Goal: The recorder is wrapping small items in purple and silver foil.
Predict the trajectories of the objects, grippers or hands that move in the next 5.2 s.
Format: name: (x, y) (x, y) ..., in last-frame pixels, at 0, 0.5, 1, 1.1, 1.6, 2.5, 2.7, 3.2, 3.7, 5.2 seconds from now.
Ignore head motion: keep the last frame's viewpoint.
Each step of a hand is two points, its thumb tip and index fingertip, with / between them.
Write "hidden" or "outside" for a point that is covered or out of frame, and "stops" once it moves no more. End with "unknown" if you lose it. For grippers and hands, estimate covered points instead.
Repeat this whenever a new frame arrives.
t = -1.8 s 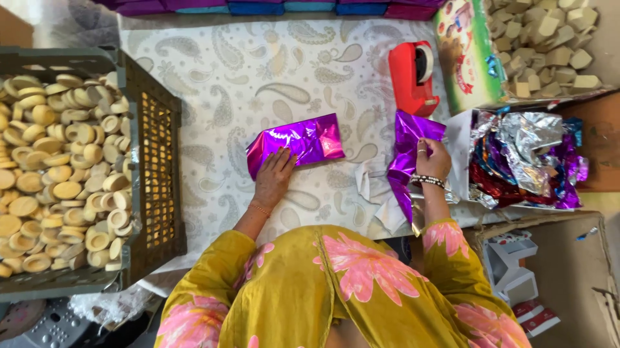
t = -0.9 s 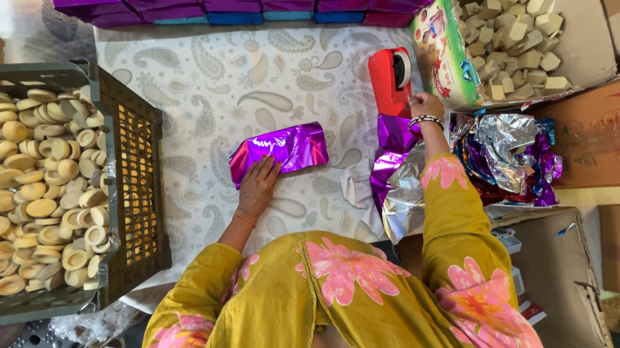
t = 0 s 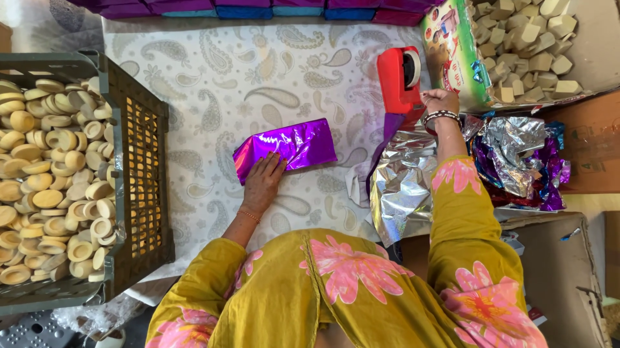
right hand: (421, 95)/(422, 94) (418, 110)/(425, 105) (420, 116)/(424, 113) (425, 114)/(426, 114) (418, 113)/(419, 115) (431, 111)/(424, 115) (426, 109)/(423, 114) (417, 112)/(417, 115) (418, 110)/(418, 115) (298, 170)/(297, 173)

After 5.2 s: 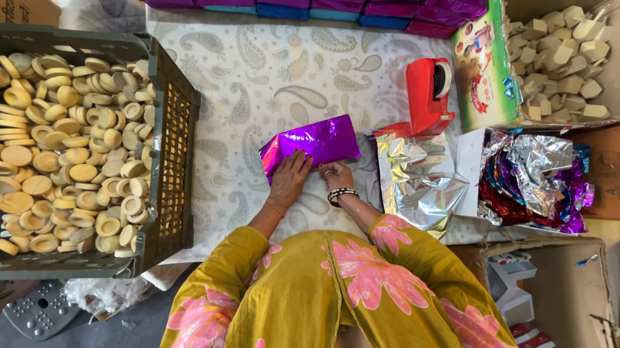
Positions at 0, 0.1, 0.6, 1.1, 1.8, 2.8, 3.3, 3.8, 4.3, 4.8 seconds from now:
left hand: (301, 172)/(309, 156) (301, 173)/(309, 157) (301, 172)/(309, 157) (302, 171)/(308, 156) (303, 171)/(309, 157) (307, 172)/(309, 156) (302, 175)/(303, 158) (311, 187)/(310, 169) (289, 166)/(285, 156) (293, 171)/(284, 159)
right hand: (322, 167)/(321, 169) (322, 167)/(321, 170) (321, 166)/(325, 172) (329, 170)/(333, 172) (329, 172)/(332, 170) (333, 173)/(335, 171) (333, 174)/(335, 171) (330, 164)/(332, 157) (320, 176)/(316, 165) (327, 169)/(327, 157)

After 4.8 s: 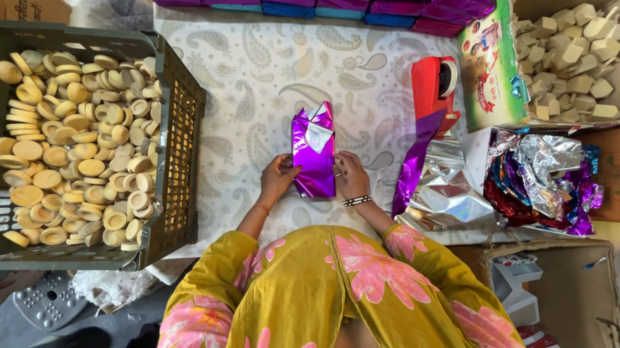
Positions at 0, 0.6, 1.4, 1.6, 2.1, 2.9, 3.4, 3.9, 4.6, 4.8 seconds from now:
box wrapped in purple foil: (314, 153) (316, 156) (314, 157) (314, 156) (313, 151) (313, 151) (317, 152) (319, 154) (316, 135) (314, 134)
left hand: (301, 168)/(292, 156) (287, 164)/(288, 160) (283, 167)/(286, 162) (285, 167)/(287, 162) (293, 164)/(292, 156) (301, 151)/(292, 144) (305, 147)/(298, 137) (303, 145)/(294, 141) (298, 125)/(304, 127) (298, 122)/(303, 123)
right hand: (334, 167)/(334, 155) (348, 164)/(343, 164) (346, 170)/(341, 169) (346, 168)/(342, 167) (346, 165)/(342, 165) (339, 150)/(335, 151) (334, 149)/(333, 147) (339, 152)/(336, 153) (346, 132)/(340, 130) (345, 132)/(339, 129)

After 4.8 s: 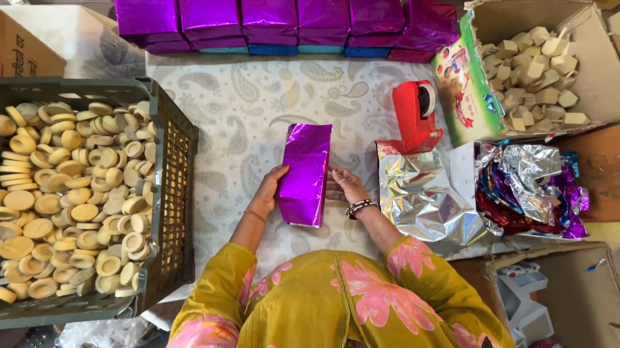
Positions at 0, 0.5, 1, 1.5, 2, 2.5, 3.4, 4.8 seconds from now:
box wrapped in purple foil: (305, 175) (312, 173) (318, 169) (322, 167) (318, 176) (313, 176) (312, 180) (313, 175)
left hand: (287, 165)/(292, 165) (297, 172)/(294, 157) (297, 178)/(286, 159) (300, 189)/(294, 159) (307, 190)/(307, 166) (301, 180)/(297, 164) (285, 185)/(296, 181) (317, 201)/(308, 169)
right hand: (335, 171)/(329, 168) (328, 176)/(326, 164) (336, 168)/(331, 168) (344, 165)/(337, 168) (338, 167)/(333, 170) (337, 167)/(331, 181) (343, 179)/(328, 185) (344, 165)/(355, 168)

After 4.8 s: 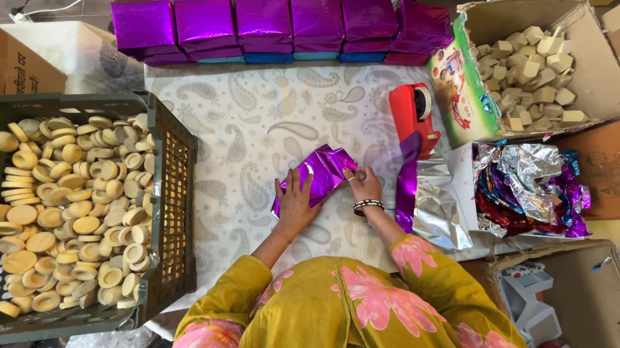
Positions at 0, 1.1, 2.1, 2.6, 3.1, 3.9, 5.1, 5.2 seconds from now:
left hand: (320, 206)/(310, 174) (318, 201)/(323, 177) stops
right hand: (345, 170)/(357, 172) (350, 186)/(350, 181) (353, 188)/(348, 179) (450, 130)/(451, 128) (434, 126)/(434, 128) (436, 124)/(437, 123) (437, 141)/(441, 139) (440, 143)/(443, 141)

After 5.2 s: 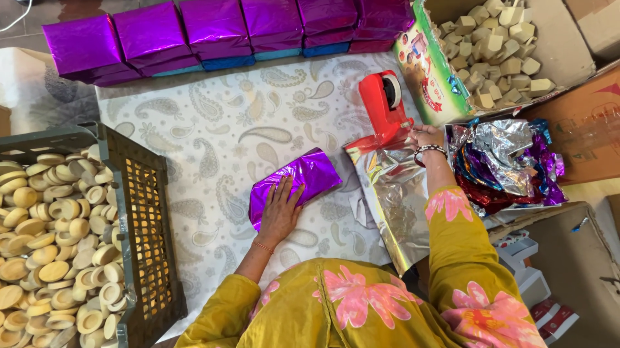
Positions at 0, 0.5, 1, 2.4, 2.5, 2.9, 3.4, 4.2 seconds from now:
left hand: (301, 207)/(302, 185) (301, 207)/(303, 184) (301, 207)/(303, 184) (310, 202)/(304, 185) (310, 201)/(303, 184) (309, 201)/(304, 185) (309, 201)/(304, 184) (288, 216)/(277, 186)
right hand: (411, 130)/(414, 128) (408, 128)/(408, 129) (408, 127)/(407, 131) (327, 194)/(327, 198) (327, 194)/(326, 198) (326, 190)/(324, 194) (325, 190)/(325, 194) (320, 202)/(317, 202)

